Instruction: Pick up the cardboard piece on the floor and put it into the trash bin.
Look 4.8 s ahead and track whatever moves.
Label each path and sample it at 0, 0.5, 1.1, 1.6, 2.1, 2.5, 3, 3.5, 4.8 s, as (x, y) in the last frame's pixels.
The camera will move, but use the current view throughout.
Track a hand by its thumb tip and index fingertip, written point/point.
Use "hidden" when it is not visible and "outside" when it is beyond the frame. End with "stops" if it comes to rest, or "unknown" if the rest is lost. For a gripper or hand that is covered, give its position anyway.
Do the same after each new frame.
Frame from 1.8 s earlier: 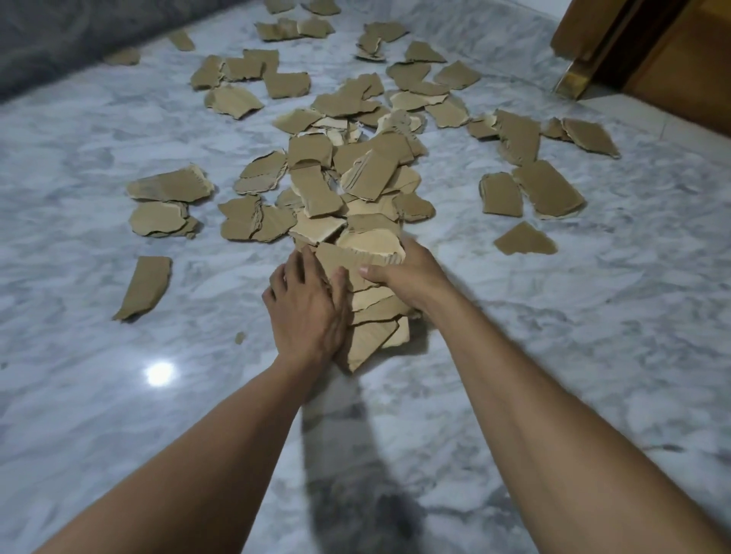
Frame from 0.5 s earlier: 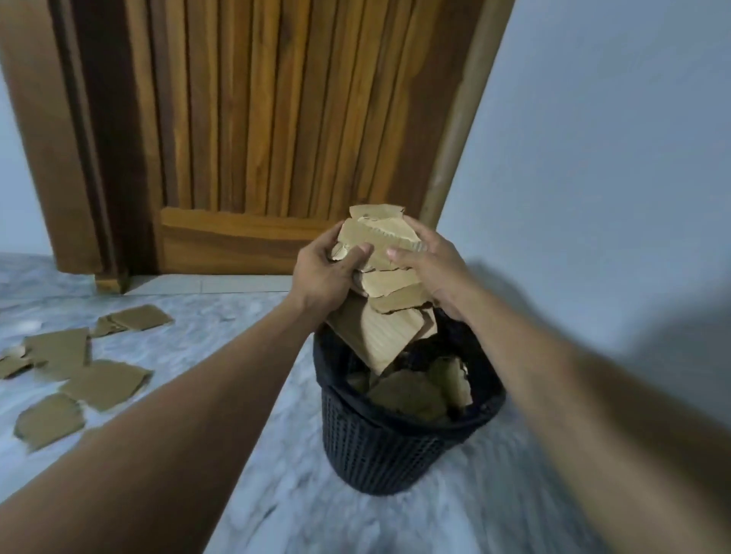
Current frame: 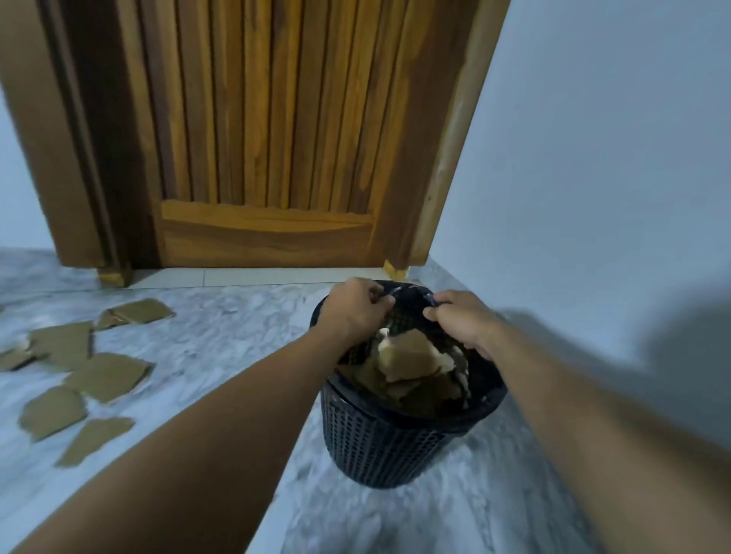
left hand: (391, 296)/(381, 296) (98, 327)/(84, 304) (28, 401)/(5, 374) (50, 367)/(22, 359) (34, 370)/outside outside outside outside outside
right hand: (428, 309)/(434, 297) (187, 283)/(220, 257) (65, 413)/(104, 369) (86, 330)/(116, 315) (13, 335)/(30, 324) outside outside outside outside

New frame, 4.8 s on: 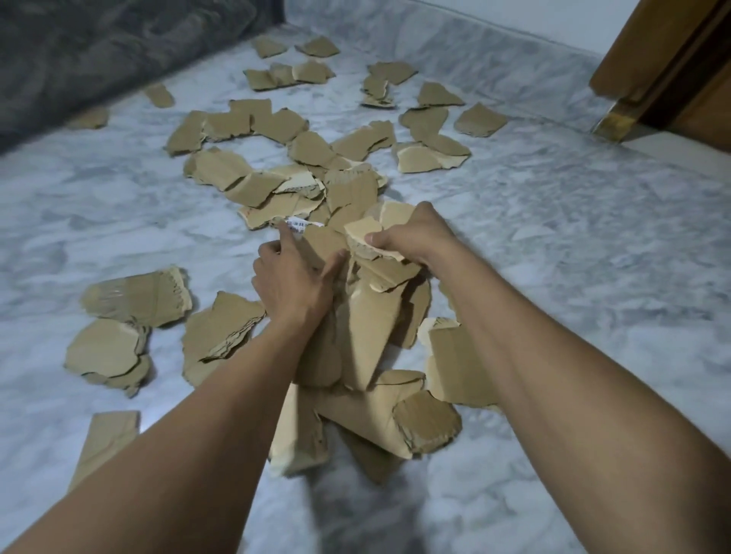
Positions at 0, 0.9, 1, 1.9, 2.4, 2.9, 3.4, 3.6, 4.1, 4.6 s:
black mesh trash bin: hidden hidden hidden hidden hidden outside (727, 232) (693, 215) (673, 208) (673, 208)
bunch of cardboard pieces with white label: (356, 280) outside outside outside stops
bunch of torn cardboard pieces: (354, 406) (354, 406) (354, 406) (354, 406) (354, 406) (354, 406) (354, 406) (354, 406) (354, 406) (300, 345)
left hand: (343, 244)/(281, 221) outside outside unknown
right hand: (370, 237)/(415, 216) outside outside unknown

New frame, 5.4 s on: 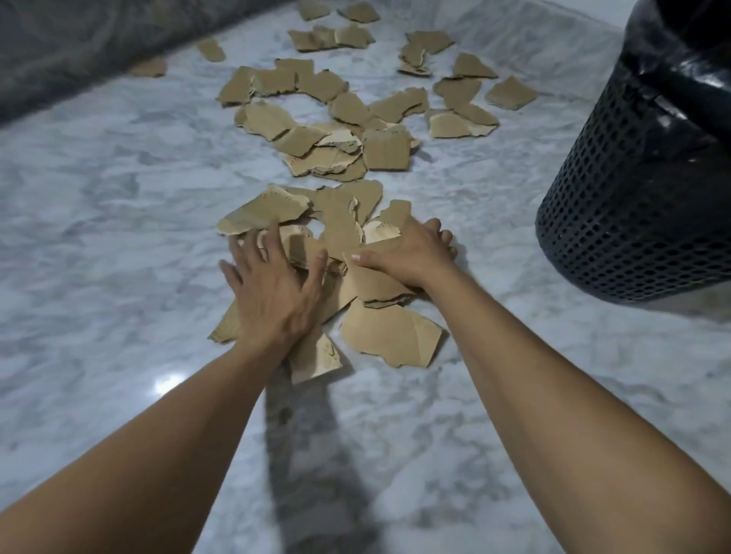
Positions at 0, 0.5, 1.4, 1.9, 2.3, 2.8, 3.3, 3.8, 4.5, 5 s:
bunch of torn cardboard pieces: (331, 268) (324, 261) (311, 274) (418, 210) outside outside stops
bunch of torn cardboard pieces: (331, 139) (331, 139) (331, 139) (331, 139) (331, 139) (331, 139) (331, 139) (331, 139) (333, 87) (354, 100)
left hand: (317, 247)/(272, 221) (300, 248)/(279, 217) (311, 299)/(250, 252) (398, 140)/(378, 154) outside outside outside (308, 245)/(290, 196) (340, 125)/(311, 91) (359, 129)/(333, 90)
right hand: (352, 253)/(409, 216) (330, 259)/(368, 235) (304, 246)/(327, 240) (452, 162)/(527, 95) unknown

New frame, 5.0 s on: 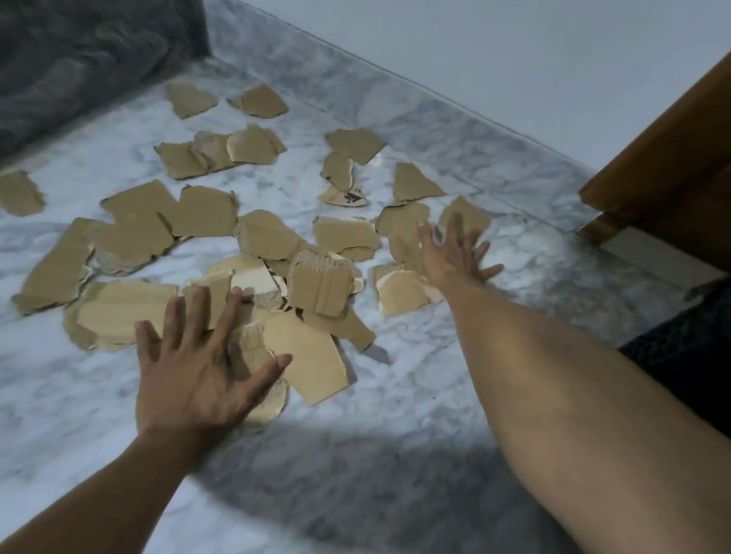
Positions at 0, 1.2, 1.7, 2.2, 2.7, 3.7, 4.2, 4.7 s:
bunch of torn cardboard pieces: (268, 303) (238, 332) (220, 338) (287, 303) outside outside stops
bunch of torn cardboard pieces: hidden hidden hidden (309, 432) (309, 432) (309, 432) (301, 421) (252, 295)
left hand: (282, 355)/(234, 285) (179, 333)/(133, 275) (169, 327)/(157, 287) (263, 296)/(224, 257) outside outside (250, 469)/(238, 374) (227, 298)/(209, 234)
right hand: (421, 223)/(458, 217) (272, 288)/(352, 253) (205, 302)/(245, 265) (286, 310)/(325, 263) unknown

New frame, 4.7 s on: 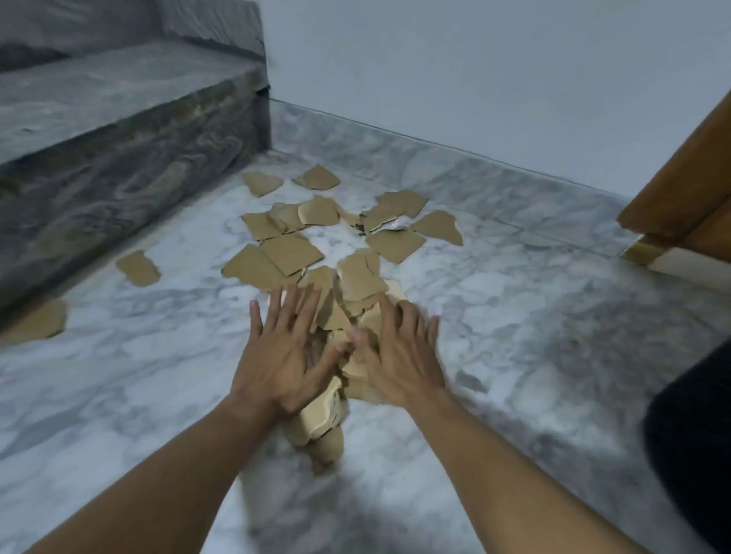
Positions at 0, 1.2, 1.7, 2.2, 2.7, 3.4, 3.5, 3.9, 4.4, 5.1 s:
bunch of torn cardboard pieces: (343, 337) (353, 302) (339, 318) (332, 344) (413, 329) outside outside outside outside hidden
left hand: (338, 336)/(313, 282) (351, 297)/(308, 260) (315, 297)/(300, 275) (306, 314)/(286, 291) (411, 276)/(369, 261) outside outside outside (504, 340)/(495, 288) (264, 330)/(268, 301)
right hand: (354, 327)/(381, 293) (365, 247)/(377, 231) (344, 295)/(359, 258) (323, 306)/(341, 297) (429, 290)/(441, 285) unknown

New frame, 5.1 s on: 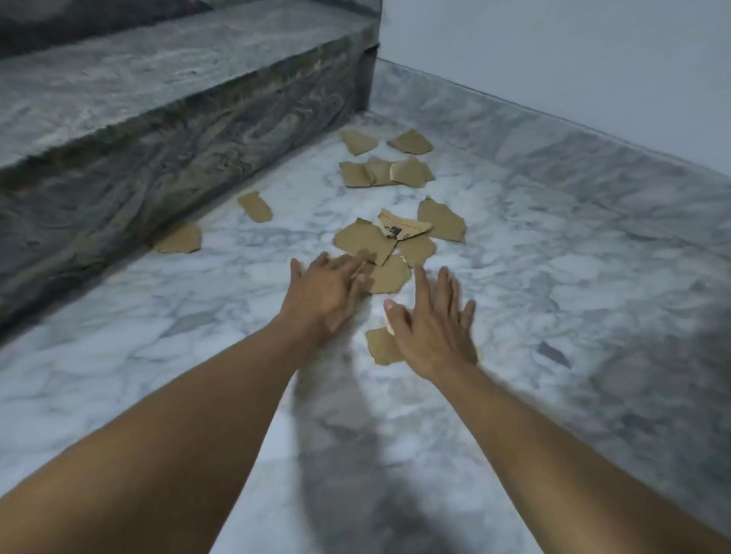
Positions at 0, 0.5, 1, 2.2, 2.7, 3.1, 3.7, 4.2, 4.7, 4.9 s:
bunch of cardboard pieces with printed scrap: (394, 234) (377, 238) (363, 222) (393, 295) (432, 345) (405, 341) (409, 356) (408, 366) (447, 407) (446, 408)
left hand: (366, 273)/(368, 249) (298, 215)/(273, 194) (358, 229)/(330, 205) (372, 268)/(344, 231) (424, 355)/(397, 295) (414, 335)/(366, 284) (406, 351)/(342, 316) (402, 387)/(343, 332) (434, 407)/(383, 350) (438, 412)/(388, 343)
right hand: (391, 301)/(421, 263) (348, 247)/(383, 211) (372, 163)/(388, 167) (390, 266)/(396, 244) (483, 343)/(538, 300) (413, 299)/(446, 261) (402, 351)/(437, 311) (409, 364)/(409, 288) (499, 518)/(542, 367) outside/(543, 399)

